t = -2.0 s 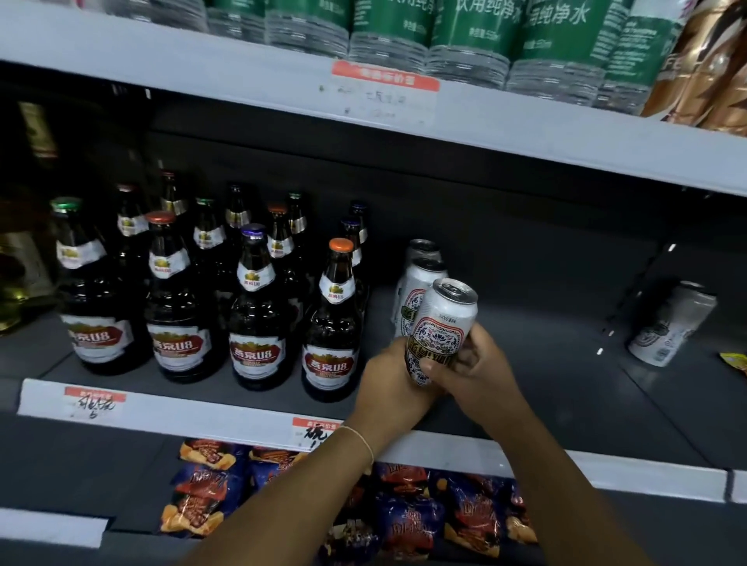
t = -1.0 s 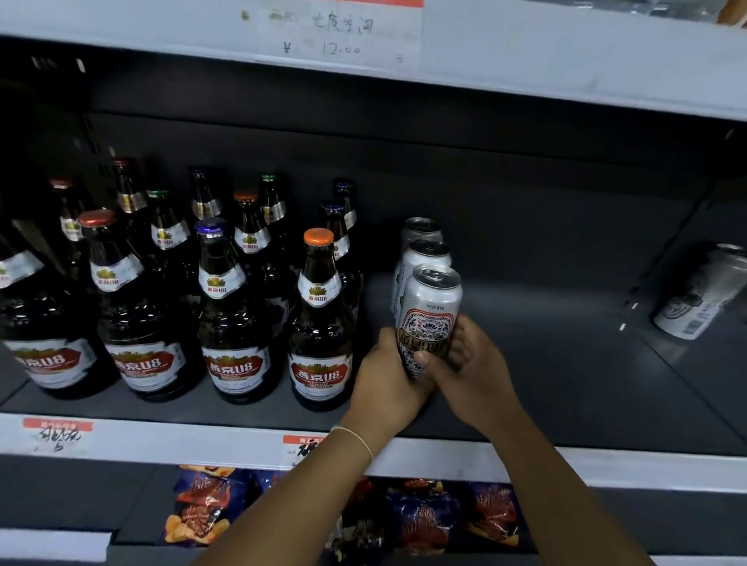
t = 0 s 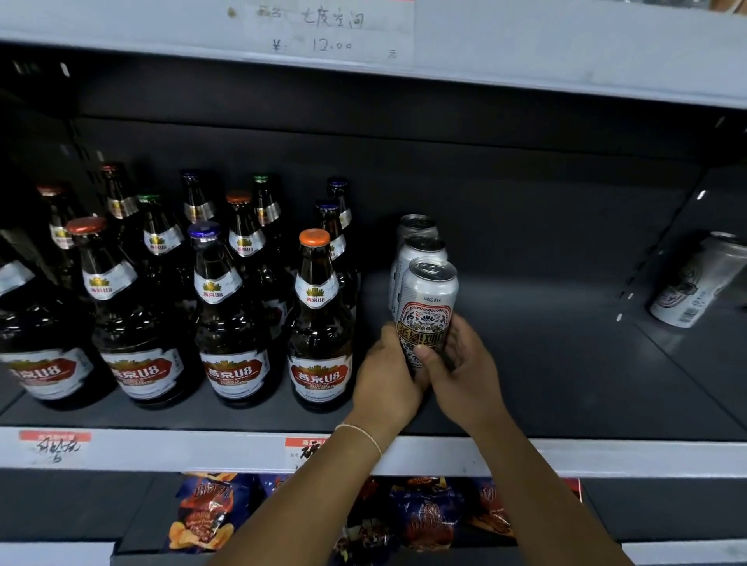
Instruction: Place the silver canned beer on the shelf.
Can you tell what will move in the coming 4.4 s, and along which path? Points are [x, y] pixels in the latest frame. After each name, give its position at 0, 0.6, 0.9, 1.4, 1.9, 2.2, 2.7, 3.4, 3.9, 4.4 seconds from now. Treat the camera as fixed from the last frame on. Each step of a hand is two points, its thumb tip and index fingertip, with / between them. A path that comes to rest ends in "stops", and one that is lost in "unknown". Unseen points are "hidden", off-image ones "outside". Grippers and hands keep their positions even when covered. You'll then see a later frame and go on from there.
silver beer can with red lettering: [698, 280] [698, 280] [698, 280] [698, 280] [698, 280] [698, 280] [701, 277] [651, 301] [559, 332] [488, 357]
left hand: [420, 355]/[401, 328] [419, 368]/[405, 345] [435, 388]/[437, 374] [545, 352]/[559, 324] [655, 307]/[656, 294] [666, 300]/[664, 288] [647, 296]/[651, 271] [600, 306]/[603, 275] [504, 333]/[514, 300] [419, 353]/[446, 323]
right hand: [418, 351]/[432, 312] [417, 361]/[431, 325] [456, 363]/[463, 337] [612, 355]/[610, 330] [723, 334]/[721, 316] [719, 311]/[725, 313] [672, 279]/[704, 282] [629, 311]/[653, 293] [540, 356]/[557, 315] [472, 390]/[495, 330]

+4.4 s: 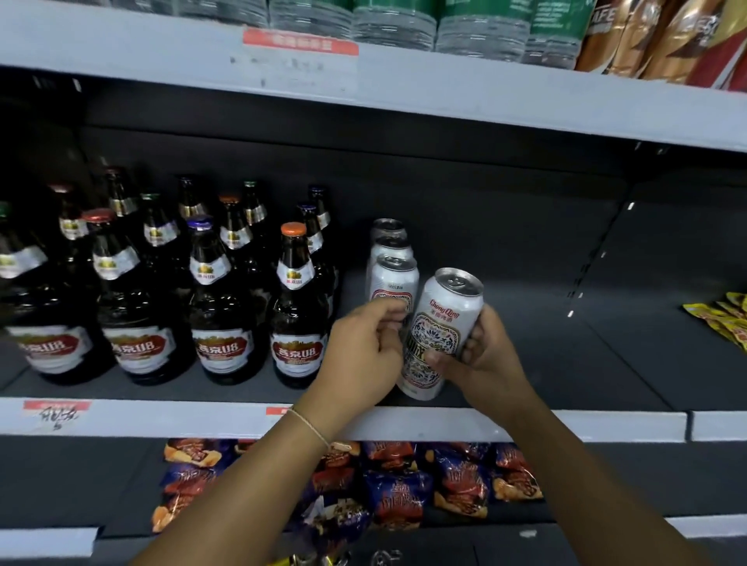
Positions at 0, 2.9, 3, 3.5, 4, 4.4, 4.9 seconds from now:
silver beer can with red lettering: [440, 334] [397, 334] [396, 334] [382, 331] [380, 332] stops
left hand: [381, 328]/[404, 304] [409, 366]/[383, 319] [405, 366]/[384, 319] [392, 364]/[373, 321] [391, 361]/[368, 320] [390, 361]/[366, 319] [387, 385]/[367, 330]

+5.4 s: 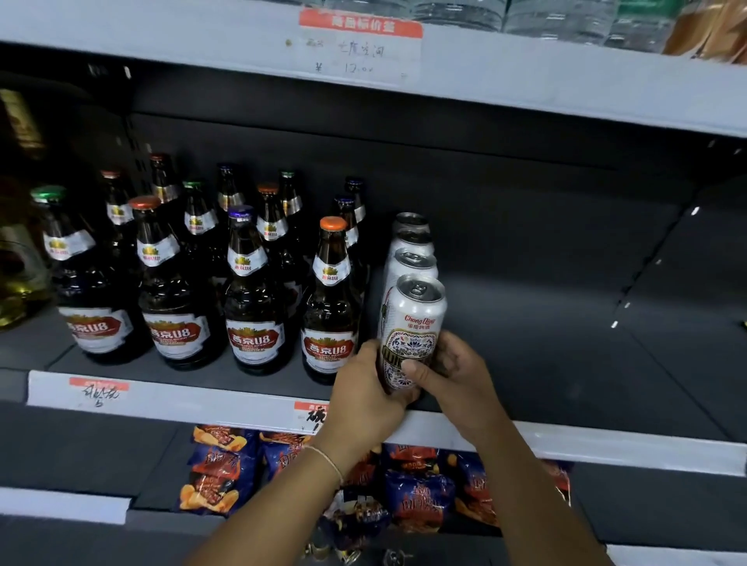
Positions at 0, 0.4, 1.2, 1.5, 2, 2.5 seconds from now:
left hand: [417, 388]/[398, 348] [419, 385]/[400, 349] [415, 383]/[400, 350] [382, 367]/[373, 366] [344, 353]/[303, 364] [336, 353]/[296, 364]
right hand: [404, 367]/[410, 334] [400, 366]/[410, 334] [401, 360]/[410, 332] [393, 359]/[416, 319] [384, 367]/[408, 332] [380, 367]/[413, 334]

